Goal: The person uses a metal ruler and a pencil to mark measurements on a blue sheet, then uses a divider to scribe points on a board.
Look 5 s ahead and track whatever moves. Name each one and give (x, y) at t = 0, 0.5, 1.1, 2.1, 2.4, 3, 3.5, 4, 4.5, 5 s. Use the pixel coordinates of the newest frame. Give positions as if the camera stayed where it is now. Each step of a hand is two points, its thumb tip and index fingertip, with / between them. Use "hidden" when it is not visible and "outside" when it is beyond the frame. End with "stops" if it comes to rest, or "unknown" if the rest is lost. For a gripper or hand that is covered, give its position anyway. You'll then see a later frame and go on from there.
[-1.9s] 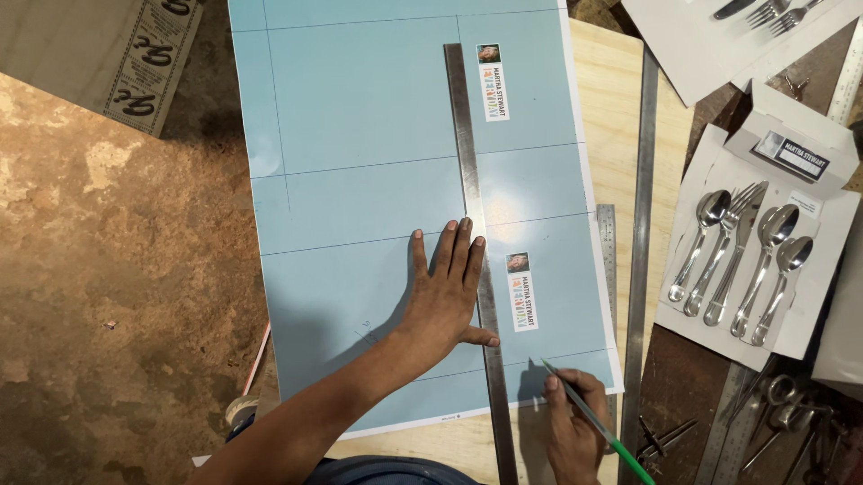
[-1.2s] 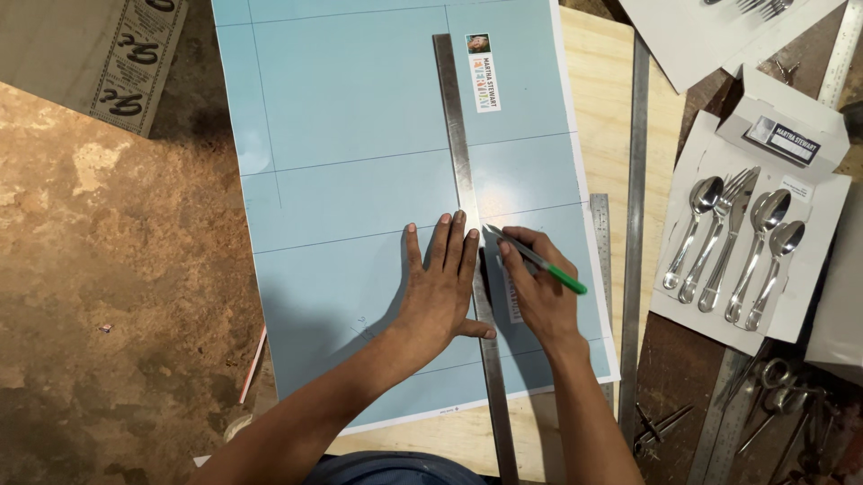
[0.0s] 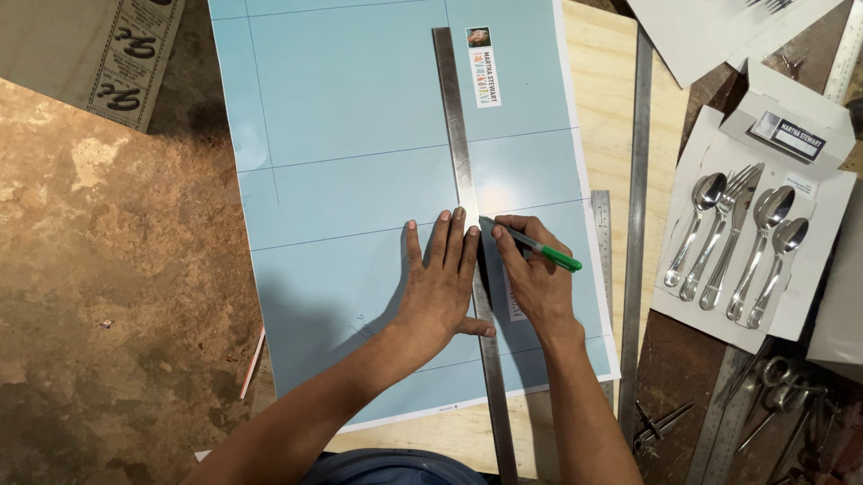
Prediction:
blue printed sheet: (411, 186) (411, 186) (411, 186) (411, 186) (411, 186) (411, 186) (410, 187) (311, 131) (389, 194) (420, 214)
dark steel ruler: (475, 261) (474, 262) (476, 259) (474, 258) (473, 260) (493, 270) (652, 304) (711, 351) (730, 338) (730, 338)
green pen: (533, 244) (532, 244) (542, 241) (535, 240) (532, 241) (527, 360) (642, 379) (651, 414) (681, 364) (676, 369)
short graduated steel ruler: (604, 303) (604, 303) (604, 303) (604, 303) (604, 303) (604, 303) (604, 303) (660, 336) (690, 298) (690, 298)
long narrow steel ruler: (635, 245) (635, 245) (635, 245) (635, 245) (635, 245) (635, 245) (635, 245) (737, 263) (759, 271) (759, 271)
left hand: (493, 340)/(470, 230) (493, 340)/(469, 232) (493, 337)/(469, 228) (494, 337)/(469, 230) (494, 337)/(468, 229) (494, 342)/(486, 250) (316, 166)/(271, 118) (314, 64)/(317, 15) (451, 27)/outside (464, 352)/(497, 302)
right hand: (496, 229)/(502, 225) (495, 227)/(500, 226) (504, 224)/(506, 219) (497, 227)/(499, 221) (496, 226)/(499, 221) (511, 319)/(507, 303) (618, 355)/(630, 339) (617, 387)/(644, 373) (709, 370)/(721, 347) (705, 385)/(714, 383)

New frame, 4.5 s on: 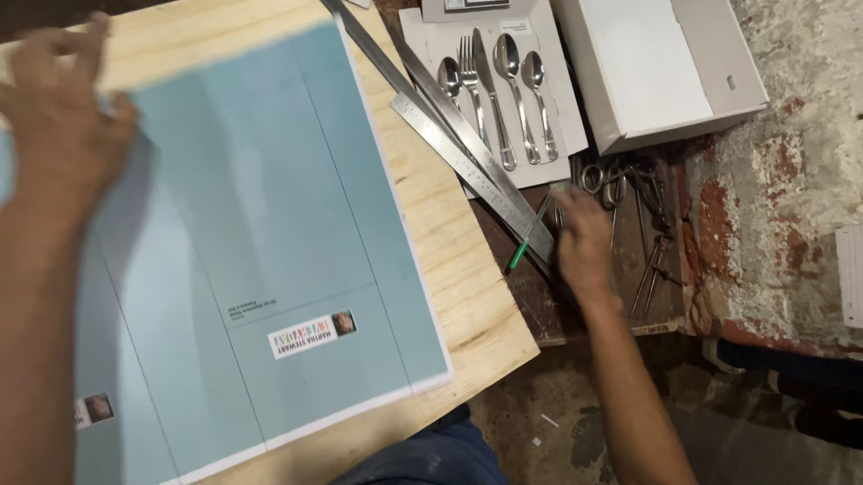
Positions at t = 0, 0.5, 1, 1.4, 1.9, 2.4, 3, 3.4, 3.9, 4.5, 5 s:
blue printed sheet: (202, 276) (184, 294) (199, 272) stops
dark metal spring divider: hidden (658, 270) (648, 267) (640, 229) (684, 212) (679, 258) (629, 293) (581, 294) (408, 266) (448, 273) (361, 233)
long thin metal compass: hidden hidden hidden hidden hidden (650, 212) (616, 183) (615, 189) (514, 170) stops
left hand: (120, 117)/(104, 52) (346, 354)/(341, 298) (391, 355)/(343, 277) (396, 350)/(348, 269) (395, 348)/(346, 266) (388, 365)/(348, 275) (409, 348)/(389, 290) (533, 292)/(524, 285) (407, 230)/(413, 224) (482, 301)/(399, 200) (402, 272)/(416, 276)
right hand: (562, 219)/(558, 195) (580, 228)/(589, 221) (635, 274)/(653, 255) (627, 230)/(643, 221) (693, 226)/(704, 225) (708, 264)/(703, 281) (644, 290)/(641, 306) (603, 310)/(584, 327) (552, 287)/(551, 261) (444, 263)/(454, 205) (439, 330)/(407, 299)

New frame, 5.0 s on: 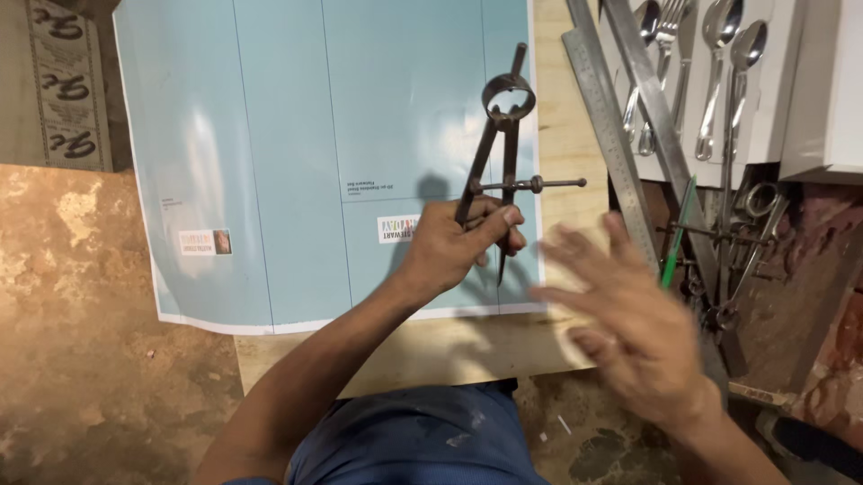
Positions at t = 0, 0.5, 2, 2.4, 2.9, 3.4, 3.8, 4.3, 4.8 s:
blue printed sheet: (324, 141) (311, 146) (305, 146) (305, 142) (336, 136) (327, 142) (327, 142) (327, 142) (364, 130)
dark metal spring divider: (496, 162) (595, 191) (545, 185) (624, 207) (469, 167) (452, 161) (451, 164) (452, 217) (415, 180)
left hand: (516, 220)/(523, 229) (470, 309)/(481, 246) (478, 276)/(476, 269) (413, 224)/(403, 163) (438, 233)/(432, 198) (432, 271)/(432, 270) (433, 271)/(433, 270) (427, 269)/(434, 264) (408, 237)/(398, 197)
right hand: (557, 297)/(548, 251) (593, 151)/(621, 123) (530, 154)/(561, 123) (597, 200)/(635, 161) (445, 136)/(461, 101) (428, 130)/(444, 94) (427, 137)/(447, 99) (445, 201)/(460, 164) (386, 156)/(398, 114)

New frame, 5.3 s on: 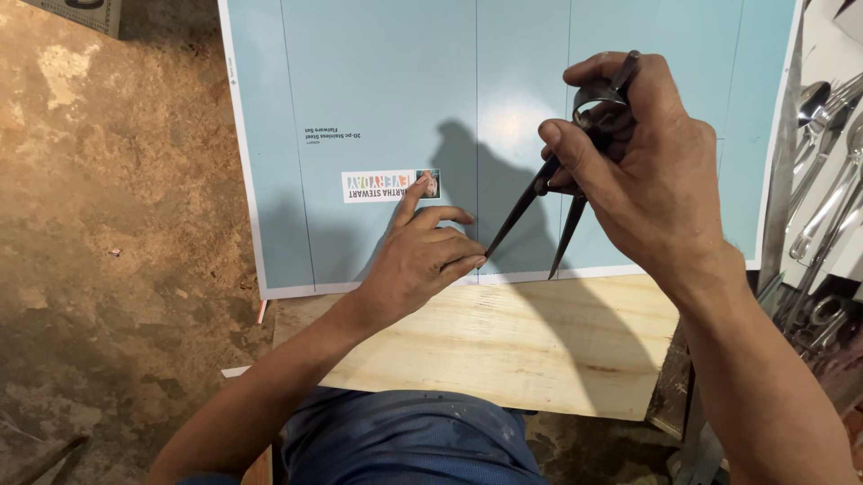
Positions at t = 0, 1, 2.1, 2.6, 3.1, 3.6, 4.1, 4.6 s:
blue printed sheet: (515, 97) (545, 94) (541, 98) (534, 106) (446, 96) (427, 46) (447, 68) (447, 68)
dark metal spring divider: (569, 159) (569, 224) (455, 194) (547, 281) (739, 282) (749, 256) (669, 185) (676, 189)
left hand: (482, 262)/(482, 254) (420, 192)/(436, 185) (420, 286)/(420, 278) (428, 259)/(437, 218) (427, 259)/(361, 186) (530, 152)/(478, 58) (537, 259)/(537, 252) (535, 272)/(530, 270)
right hand: (553, 126)/(585, 83) (561, 182)/(597, 135) (429, 166)/(453, 117) (543, 251)/(582, 209) (779, 239)/(820, 201) (776, 213)/(814, 177) (671, 144)/(701, 106) (674, 147)/(710, 109)

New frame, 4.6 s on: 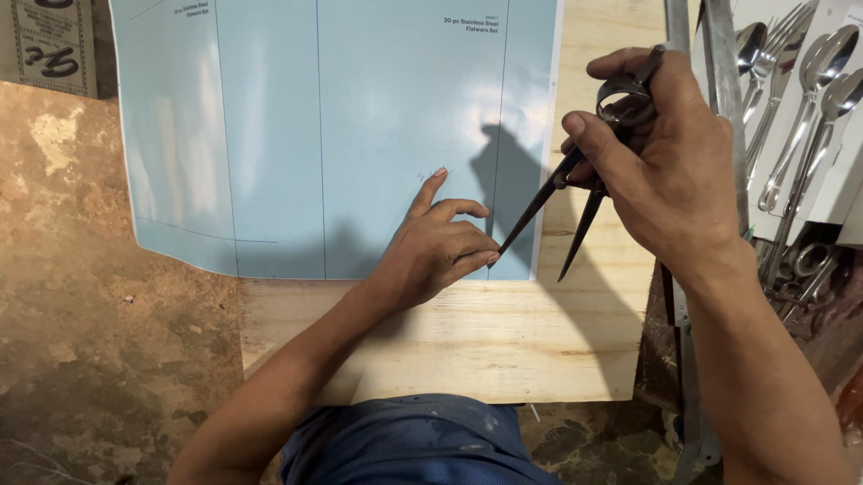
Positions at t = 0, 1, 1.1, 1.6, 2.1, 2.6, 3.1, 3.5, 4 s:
blue printed sheet: (330, 88) (342, 92) (350, 100) (324, 106) (324, 106) (322, 106) (380, 92) (374, 97) (374, 97)
dark metal spring divider: (587, 159) (642, 213) (567, 194) (476, 145) (471, 149) (551, 208) (459, 163) (443, 158) (436, 156)
left hand: (490, 261)/(486, 261) (397, 164)/(412, 151) (454, 182)/(469, 175) (437, 260)/(438, 253) (439, 256)/(440, 252) (369, 205)/(328, 135) (421, 239)/(424, 228) (421, 261)/(421, 252) (422, 260)/(424, 252)
right hand: (574, 118)/(603, 73) (650, 187)/(688, 138) (565, 161)/(599, 113) (447, 111)/(465, 63) (446, 111)/(464, 63) (535, 164)/(563, 109) (435, 122)/(451, 76) (412, 118)/(427, 75) (403, 113)/(423, 67)

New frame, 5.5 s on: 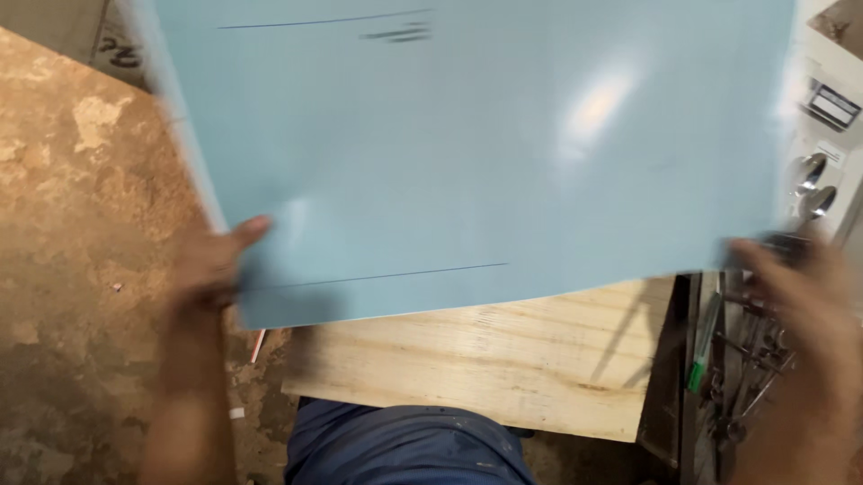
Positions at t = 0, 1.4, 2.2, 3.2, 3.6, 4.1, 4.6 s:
blue printed sheet: (485, 115) (608, 129) (608, 129) (435, 133) (423, 89) (482, 134) (468, 142)
dark metal spring divider: (782, 252) (520, 196) (521, 256) (599, 352) (702, 353) (711, 305) (685, 267)
left hand: (270, 216)/(262, 229) (455, 288)/(455, 282) (452, 298)/(457, 283) (274, 159)/(266, 144) (430, 177)/(463, 132) (460, 299)/(471, 258) (513, 298)/(522, 287)
right hand: (717, 244)/(737, 236) (498, 160)/(524, 130) (506, 248)/(545, 217) (580, 325)/(588, 292) (725, 328)/(736, 287) (724, 287)/(755, 267) (687, 243)/(730, 220)

